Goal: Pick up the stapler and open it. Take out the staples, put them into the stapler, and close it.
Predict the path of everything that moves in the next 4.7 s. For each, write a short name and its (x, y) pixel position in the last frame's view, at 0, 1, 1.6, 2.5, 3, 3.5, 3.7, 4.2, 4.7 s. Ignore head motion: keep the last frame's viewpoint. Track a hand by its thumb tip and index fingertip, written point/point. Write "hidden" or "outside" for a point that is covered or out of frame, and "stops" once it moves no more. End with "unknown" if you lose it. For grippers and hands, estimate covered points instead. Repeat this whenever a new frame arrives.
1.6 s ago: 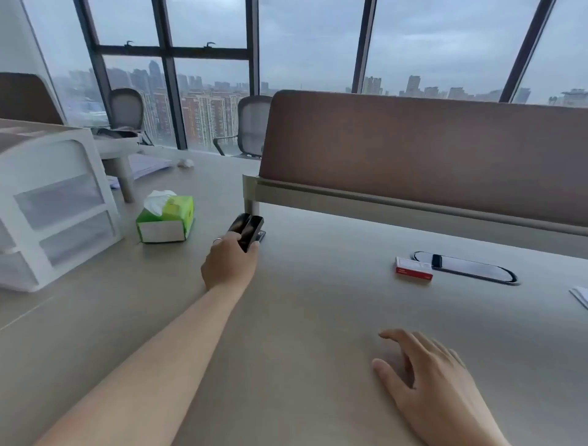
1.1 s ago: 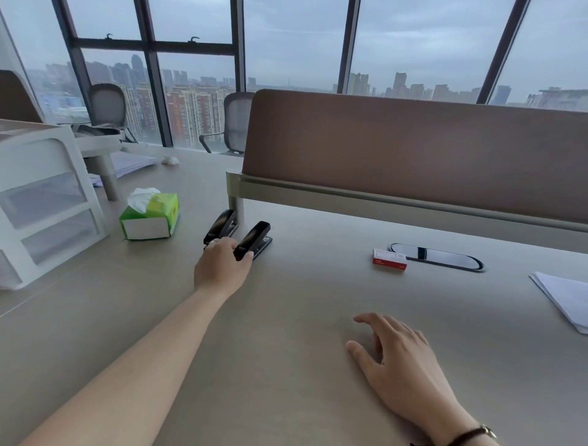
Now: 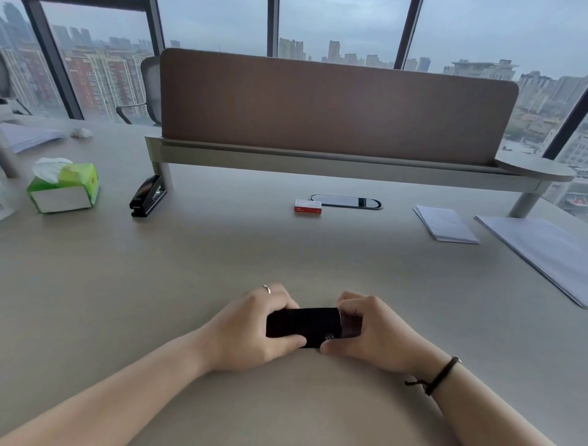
black stapler: (304, 326) (282, 326) (274, 326) (272, 334) stops
red and white staple box: (308, 207) (308, 207) (308, 207) (308, 207) (308, 207) (308, 217) (309, 245) (308, 289) (300, 286)
left hand: (305, 343)/(300, 328) (272, 301)/(267, 296) (221, 323)/(247, 300) (261, 247)/(261, 252) (261, 243)/(261, 250) (261, 243)/(261, 250) (267, 253)/(267, 254) (286, 305)/(293, 275) (287, 298)/(291, 276)
right hand: (321, 350)/(335, 338) (324, 348)/(324, 330) (338, 347)/(336, 331) (335, 339)/(331, 313) (314, 216)/(322, 199) (311, 222)/(316, 206) (314, 253)/(316, 231) (316, 304)/(313, 276) (305, 303)/(306, 266)

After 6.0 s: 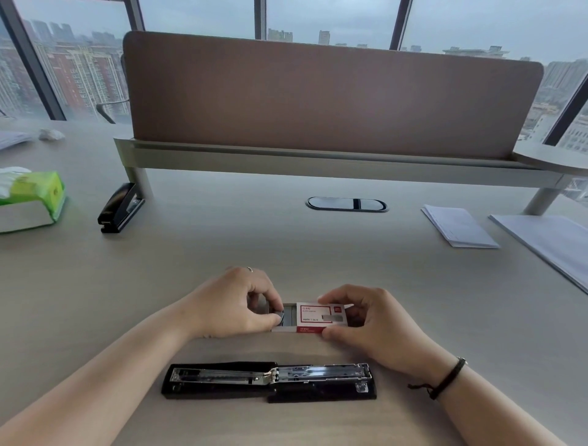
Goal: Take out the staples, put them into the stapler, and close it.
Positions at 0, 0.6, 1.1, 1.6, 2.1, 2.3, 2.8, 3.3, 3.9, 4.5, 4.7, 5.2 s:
small strip of staples: (280, 318) (267, 284) (282, 301) (286, 302) (317, 311) (323, 317) (328, 314) (348, 334) (363, 358) (359, 370) (358, 369) (358, 375)
left hand: (281, 320)/(282, 312) (265, 285)/(268, 286) (279, 304)/(280, 304) (284, 306)/(286, 304) (314, 317)/(326, 305) (322, 329)/(335, 307) (333, 332)/(336, 306) (351, 358)/(342, 331) (368, 383)/(359, 354) (358, 388)/(361, 363) (360, 387)/(359, 365) (363, 384)/(367, 375)
right hand: (324, 334)/(319, 308) (325, 333)/(320, 307) (320, 332)/(315, 306) (311, 332)/(309, 306) (317, 320)/(317, 312) (329, 318)/(320, 313) (339, 323)/(343, 317) (356, 346)/(355, 341) (368, 370)/(373, 364) (366, 380)/(368, 373) (365, 381)/(364, 372) (361, 382)/(362, 372)

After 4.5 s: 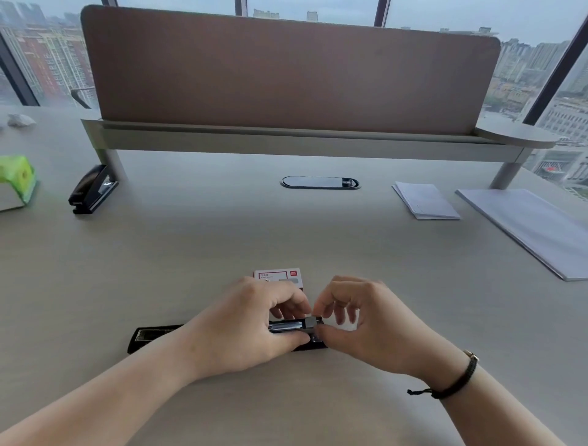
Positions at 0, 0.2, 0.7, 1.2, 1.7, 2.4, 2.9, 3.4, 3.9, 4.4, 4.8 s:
black stapler: (278, 327) (278, 327) (278, 327) (278, 327) (282, 333) (240, 331) (252, 341) (282, 330) (283, 334) (278, 341) (275, 341)
left hand: (309, 337)/(312, 316) (310, 336)/(311, 317) (312, 332)/(317, 325) (309, 333)/(314, 330) (292, 348)/(313, 300) (201, 342)/(230, 326) (231, 340)/(253, 280) (287, 349)/(292, 314) (290, 351)/(297, 320) (288, 317)/(291, 297) (271, 236)/(269, 247)
right hand: (318, 331)/(318, 324) (316, 331)/(315, 323) (312, 333)/(313, 324) (317, 338)/(316, 323) (309, 343)/(315, 330) (304, 347)/(315, 332) (301, 356)/(309, 342) (303, 354)/(315, 337) (302, 344)/(308, 333) (304, 330)/(303, 318) (375, 225)/(383, 221)

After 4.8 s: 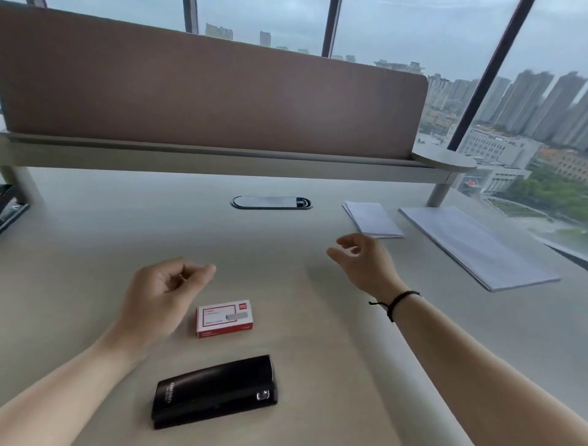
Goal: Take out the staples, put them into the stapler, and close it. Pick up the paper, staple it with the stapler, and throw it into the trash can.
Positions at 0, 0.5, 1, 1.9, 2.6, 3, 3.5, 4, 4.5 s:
black stapler: (215, 391) (215, 391) (215, 391) (215, 391) (215, 391) (215, 391) (237, 396) (235, 421) (234, 439)
small white paper: (373, 219) (366, 215) (360, 213) (255, 294) (312, 363) (322, 366) (302, 383) (312, 409) (312, 415)
left hand: (217, 268)/(214, 280) (234, 286)/(229, 292) (227, 287)/(226, 288) (228, 267)/(234, 257) (272, 317)/(284, 301) (281, 337)/(260, 356) (289, 338)/(241, 360) (293, 352)/(244, 377) (289, 360)/(243, 390)
right hand: (327, 248)/(334, 243) (365, 228)/(366, 240) (371, 235)/(370, 235) (277, 322)/(271, 334) (308, 339)/(306, 293) (322, 347)/(336, 276) (298, 352)/(294, 309) (308, 375)/(295, 332) (305, 379)/(295, 335)

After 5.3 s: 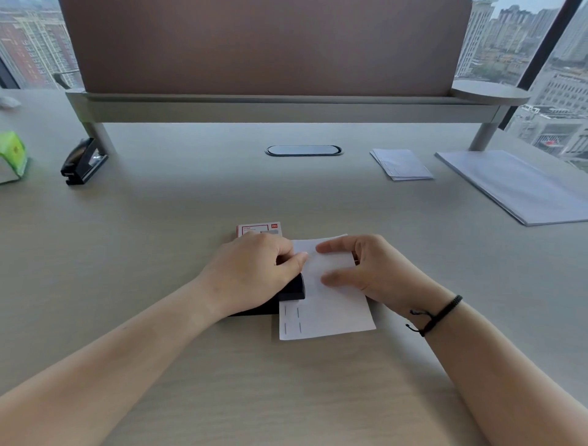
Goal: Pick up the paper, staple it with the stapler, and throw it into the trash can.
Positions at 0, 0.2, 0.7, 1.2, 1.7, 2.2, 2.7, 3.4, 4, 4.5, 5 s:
black stapler: (268, 302) (269, 302) (289, 292) (296, 285) (259, 280) stops
small white paper: (323, 290) (324, 290) (324, 289) (326, 284) (329, 278) (336, 257) (330, 239) (305, 229) (430, 287) outside outside
left hand: (303, 252)/(267, 267) (303, 252)/(267, 266) (306, 249)/(283, 270) (306, 245)/(288, 267) (268, 226)/(260, 249) (282, 255)/(289, 240) (289, 244)/(292, 249) (273, 223)/(281, 228) (397, 269)/(403, 278) outside outside
right hand: (322, 279)/(317, 249) (322, 280)/(318, 250) (322, 270)/(317, 247) (316, 272)/(310, 252) (323, 265)/(318, 245) (332, 247)/(329, 227) (336, 221)/(324, 223) (333, 230)/(334, 253) (472, 307)/(462, 330) outside outside

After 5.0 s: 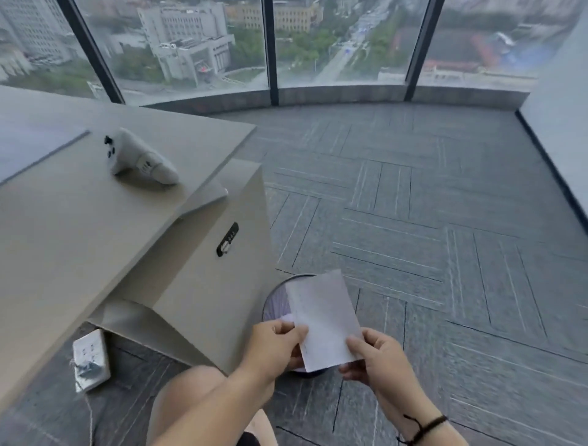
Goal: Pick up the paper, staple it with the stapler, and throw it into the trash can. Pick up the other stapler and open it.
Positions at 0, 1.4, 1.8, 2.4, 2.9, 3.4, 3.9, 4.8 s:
small white paper: (324, 319) (294, 343) (294, 343) hidden hidden hidden hidden hidden
left hand: (306, 330)/(310, 336) (270, 295)/(278, 298) (60, 338)/(66, 337) unknown
right hand: (347, 340)/(338, 340) (280, 299)/(283, 294) (81, 326)/(81, 312) unknown

